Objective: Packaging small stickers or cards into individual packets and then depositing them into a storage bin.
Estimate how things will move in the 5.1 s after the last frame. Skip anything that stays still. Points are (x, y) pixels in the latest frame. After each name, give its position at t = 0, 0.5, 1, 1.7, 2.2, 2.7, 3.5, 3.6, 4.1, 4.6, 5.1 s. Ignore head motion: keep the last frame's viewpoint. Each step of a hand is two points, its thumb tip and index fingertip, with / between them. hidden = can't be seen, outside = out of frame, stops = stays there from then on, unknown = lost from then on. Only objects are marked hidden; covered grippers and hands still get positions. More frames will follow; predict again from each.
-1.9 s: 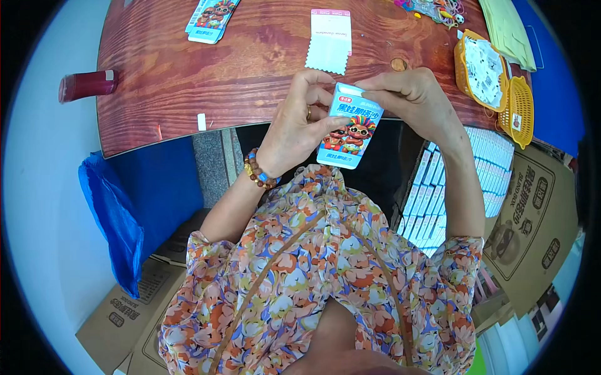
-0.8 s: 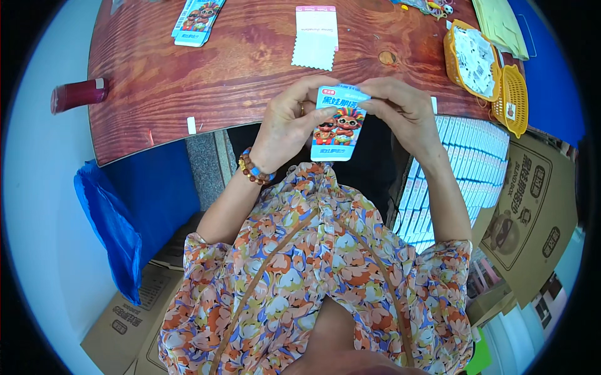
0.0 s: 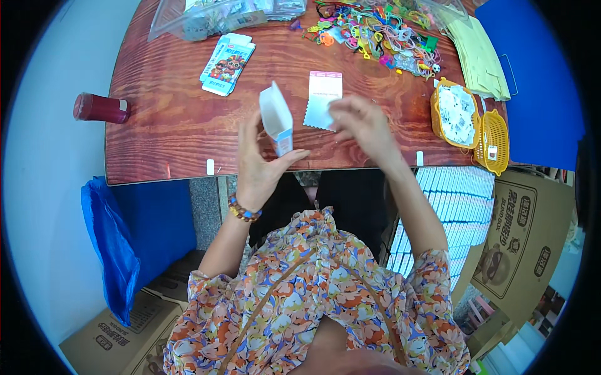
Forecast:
blue cartoon box: (278, 122) (288, 131) (321, 112) (335, 113) (344, 124) (356, 126) (349, 99) (351, 102) (342, 99) (324, 100) (334, 99)
pink and white card: (326, 88) (333, 89) (375, 84) (343, 109) (357, 119) (369, 124) (358, 94) (360, 97) (353, 94) (331, 93) (341, 94)
clear packet with white piece: (406, 62) (406, 62) (406, 62) (406, 62) (406, 62) (406, 62) (403, 71) (382, 82) hidden hidden hidden
pink and blue trinket: (386, 61) (386, 61) (386, 61) (386, 61) (386, 61) (386, 61) (386, 61) (386, 61) (386, 61) (381, 69) (384, 79)
left hand: (304, 154)/(264, 108) (304, 163)/(273, 115) (330, 144)/(304, 101) (332, 143)/(316, 91) (343, 155)/(330, 103) (351, 156)/(344, 102) (342, 128)/(328, 83) (344, 129)/(331, 83) (340, 126)/(327, 80) (326, 127)/(307, 85) (329, 126)/(312, 81)
right hand: (332, 115)/(329, 108) (342, 78)/(348, 72) (411, 100)/(416, 81) (373, 130)/(377, 109) (456, 113)/(457, 107) (436, 80)/(443, 72) (421, 71)/(419, 79) (399, 88)/(398, 94) (376, 93)/(379, 93) (392, 63)/(395, 63) (394, 71)/(390, 71)

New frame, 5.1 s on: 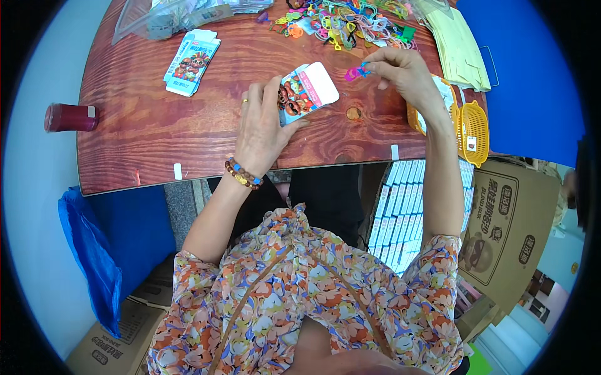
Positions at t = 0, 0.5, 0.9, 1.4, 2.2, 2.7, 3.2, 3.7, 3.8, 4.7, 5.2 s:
blue cartoon box: (303, 95) (295, 95) (307, 91) (295, 94) (277, 97) (304, 98) (311, 107) (348, 125) (351, 127) (372, 120) (369, 119)
pink and white card: (310, 89) (302, 89) (316, 86) (302, 89) (285, 91) (312, 91) (319, 94) (357, 121) (360, 123) (379, 118) (377, 116)
pink and blue trinket: (357, 72) (343, 57) stops
orange trinket: (296, 31) (296, 31) (296, 31) (296, 31) (296, 30) (313, 82) hidden hidden hidden hidden hidden
left hand: (299, 122)/(279, 76) (295, 123)/(272, 79) (301, 120)/(283, 75) (295, 123)/(271, 80) (282, 125)/(254, 84) (303, 126)/(280, 81) (324, 141)/(298, 92) (347, 156)/(336, 105) (348, 157)/(338, 106) (358, 147)/(354, 100) (358, 144)/(351, 98)
right hand: (367, 63)/(363, 64) (353, 46)/(360, 48) (367, 51)/(365, 53) (351, 49)/(361, 48) (297, 34)/(303, 23) (325, 74)/(325, 78) (441, 94)/(439, 89) (431, 108)/(435, 106) (432, 106)/(436, 105) (432, 116)/(430, 115) (407, 122)/(402, 111)

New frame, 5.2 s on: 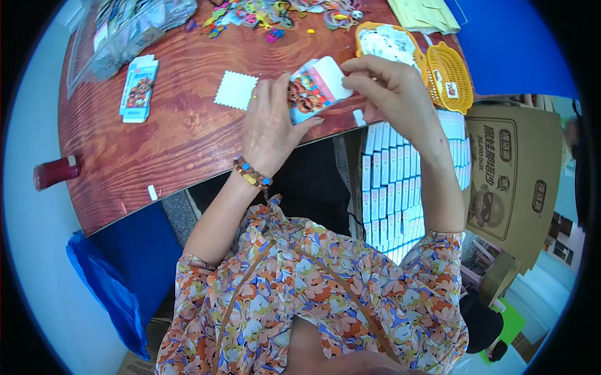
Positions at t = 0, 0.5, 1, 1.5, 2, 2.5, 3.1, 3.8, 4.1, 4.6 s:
blue cartoon box: (315, 91) (288, 92) (298, 92) (287, 101) (282, 87) (278, 110) (271, 137) (275, 149) (273, 151) (279, 153)
pink and white card: (322, 85) (297, 82) (305, 86) (296, 81) (287, 75) (277, 90) hidden hidden hidden hidden
small picture sticker: hidden (434, 75) (439, 59) hidden hidden hidden hidden hidden hidden hidden
left hand: (312, 120)/(286, 76) (305, 120)/(270, 79) (301, 123)/(272, 80) (301, 125)/(267, 82) (300, 113)/(260, 78) (270, 123)/(249, 87) (263, 137)/(259, 114) (268, 149)/(259, 122) (270, 148)/(252, 122) (278, 150)/(258, 118)
right hand: (351, 81)/(344, 71) (433, 73)/(436, 74) (446, 57)/(443, 55) (300, 77)/(297, 65) (294, 105)/(295, 78) (301, 103)/(295, 85) (292, 119)/(285, 107) (289, 123)/(276, 116) (290, 129)/(274, 121) (297, 136)/(283, 125)

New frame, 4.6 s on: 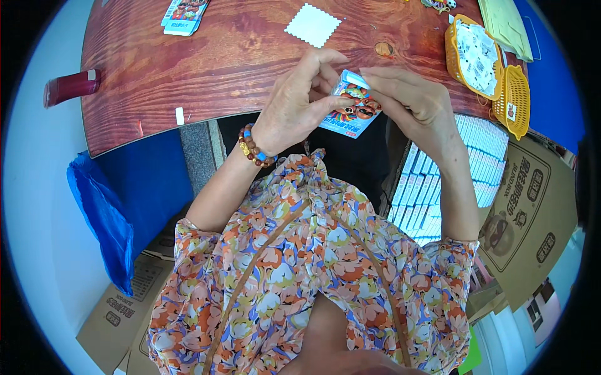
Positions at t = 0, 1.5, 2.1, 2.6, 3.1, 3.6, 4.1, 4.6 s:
blue cartoon box: (352, 106) (357, 114) (360, 107) (407, 153) hidden hidden hidden hidden
blue cartoon box: (186, 10) (186, 10) (186, 10) (186, 10) (186, 10) (186, 10) outside (299, 51)
left hand: (350, 102)/(339, 61) (355, 108)/(363, 73) (358, 98)/(365, 69) (367, 141)/(381, 112) (351, 142)/(364, 120) (321, 83)/(323, 60) (218, 13)/outside (299, 89)/(263, 21)
right hand: (377, 96)/(367, 78) (378, 106)/(371, 85) (384, 111)/(382, 87) (423, 157)/(421, 143) (428, 208)/(434, 203) (432, 210)/(435, 207) (466, 178)/(471, 167) (326, 36)/(321, 10)

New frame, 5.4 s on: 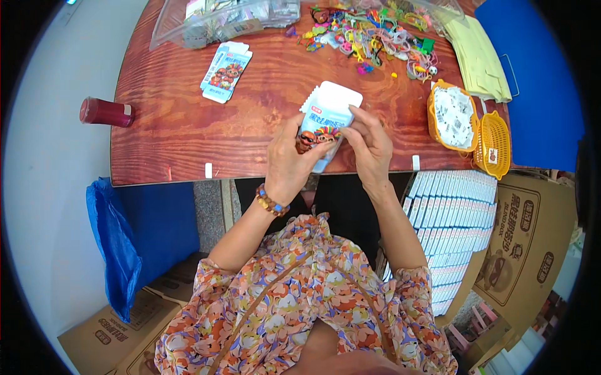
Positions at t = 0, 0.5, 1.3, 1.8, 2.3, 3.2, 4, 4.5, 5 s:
blue cartoon box: (323, 128) (333, 144) (337, 161) (340, 163) (346, 160) (341, 178) (281, 128) (303, 111) (320, 114)
white zigzag-edged square: (310, 100) (310, 100) (310, 100) (310, 100) (310, 100) (310, 100) (326, 107) (354, 88) (336, 106)
left hand: (329, 143)/(310, 118) (323, 150)/(314, 112) (331, 161)/(331, 126) (333, 162)/(328, 125) (339, 161)/(342, 123) (334, 175)/(342, 146) (307, 147)/(273, 108) (306, 138)/(281, 96) (321, 141)/(300, 94)
right hand: (348, 131)/(350, 108) (355, 129)/(351, 121) (359, 127)/(353, 122) (359, 139)/(349, 132) (362, 147)/(356, 128) (358, 163)/(355, 151) (326, 114)/(340, 94) (372, 99)/(375, 89) (357, 115)/(357, 109)

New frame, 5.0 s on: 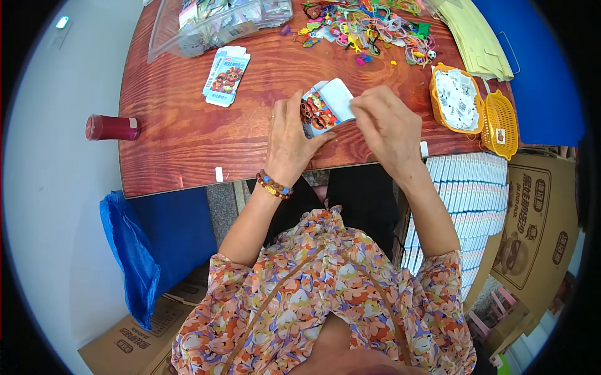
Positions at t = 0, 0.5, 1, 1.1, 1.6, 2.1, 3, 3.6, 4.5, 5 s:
blue cartoon box: (324, 109) (325, 111) (345, 113) (348, 113) (347, 112) (387, 108) (377, 102) (372, 106) (360, 106) (322, 96)
left hand: (328, 135)/(302, 90) (332, 138)/(310, 94) (347, 140)/(331, 92) (349, 140)/(333, 89) (350, 139)/(330, 90) (377, 133)/(368, 86) (376, 127)/(364, 84) (371, 131)/(361, 85) (361, 133)/(344, 86) (329, 123)/(298, 81)
right hand: (361, 106)/(360, 100) (447, 95)/(449, 88) (457, 93)/(456, 95) (459, 94)/(457, 96) (455, 100)/(458, 103) (463, 96)/(464, 101) (495, 119)/(497, 121) (484, 120)/(487, 119) (374, 95)/(371, 84) (365, 63)/(375, 52)

